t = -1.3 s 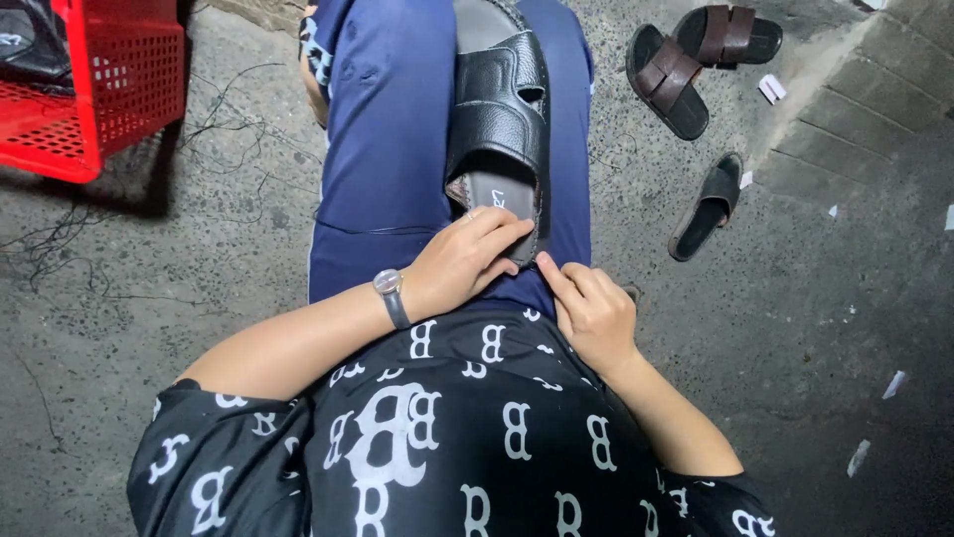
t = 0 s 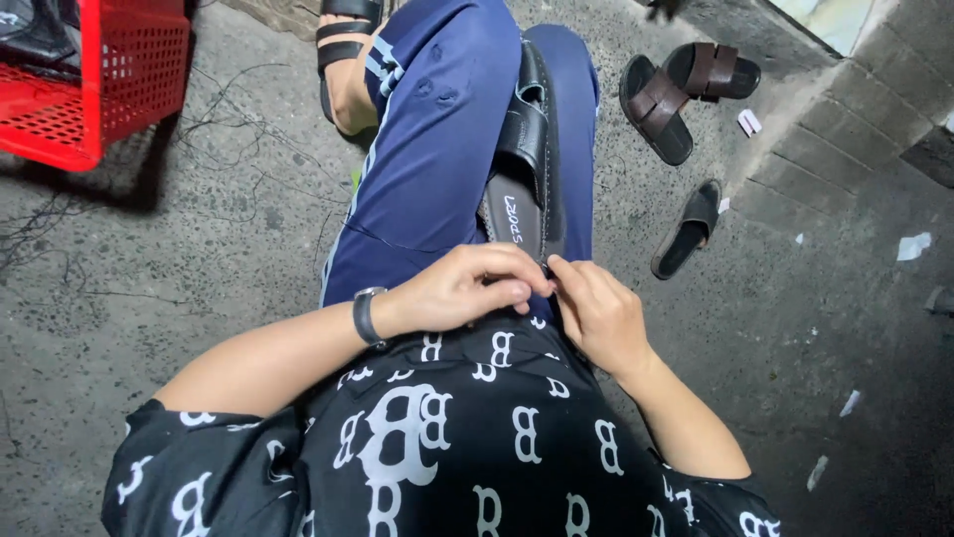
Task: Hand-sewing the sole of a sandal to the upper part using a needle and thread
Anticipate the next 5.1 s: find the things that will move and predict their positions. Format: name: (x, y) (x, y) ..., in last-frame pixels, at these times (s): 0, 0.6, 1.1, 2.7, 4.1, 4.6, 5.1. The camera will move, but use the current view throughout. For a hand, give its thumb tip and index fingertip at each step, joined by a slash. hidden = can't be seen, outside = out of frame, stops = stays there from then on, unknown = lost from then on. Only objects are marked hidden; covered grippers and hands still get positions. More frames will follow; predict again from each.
black leather sandal with grey sole: (522, 152) (527, 162) (539, 186) (518, 165) (541, 194) (541, 194) (539, 181)
wooden-handled sewing awl: hidden hidden (784, 374) (542, 267) (876, 417) (714, 354) (549, 289)
left hand: (526, 286)/(542, 290) (535, 284)/(547, 227) (422, 182)/(429, 194) (532, 285)/(530, 243) (540, 339)/(523, 329) (475, 322)/(468, 210) (498, 297)/(500, 216)
right hand: (560, 281)/(550, 254) (561, 304)/(553, 288) (780, 408)/(764, 359) (558, 283)/(537, 256) (870, 415)/(881, 408) (546, 290)/(519, 262) (533, 300)/(512, 267)

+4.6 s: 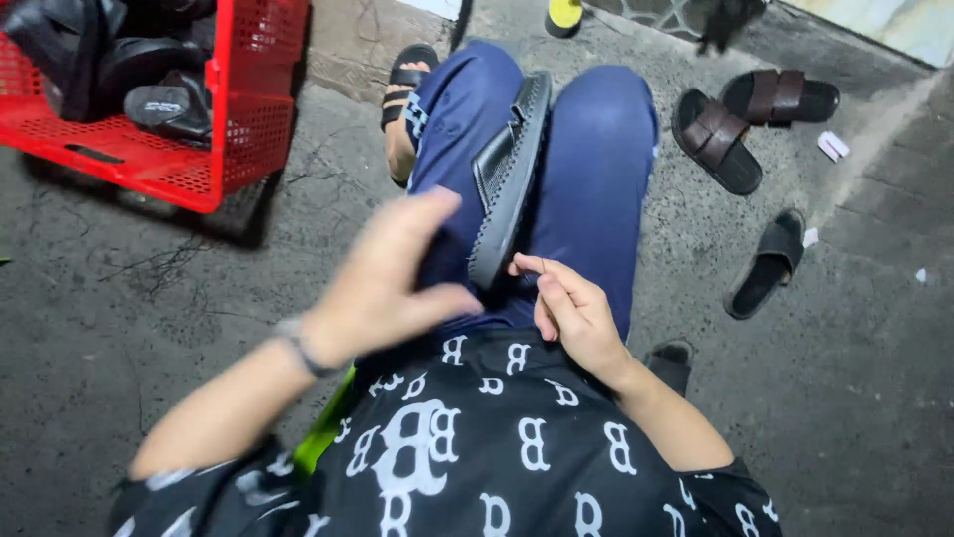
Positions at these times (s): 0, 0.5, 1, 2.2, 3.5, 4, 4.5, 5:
black leather sandal with grey sole: (510, 179) (523, 174) (509, 172) (478, 179) (500, 154) (516, 169) (505, 166) (503, 179)
wooden-handled sewing awl: (731, 342) (548, 279) (538, 277) (543, 281) hidden (557, 280) (566, 293) (574, 307)
left hand: (470, 304)/(452, 197) (500, 289)/(494, 210) (498, 293)/(490, 207) (430, 286)/(436, 296) (523, 291)/(529, 231) (518, 287)/(531, 238) (513, 283)/(518, 219) (518, 293)/(489, 195)
right hand: (547, 282)/(522, 258) (533, 291)/(510, 259) (532, 288)/(502, 260) (529, 292)/(537, 258) (543, 290)/(529, 259) (559, 288)/(560, 245) unknown

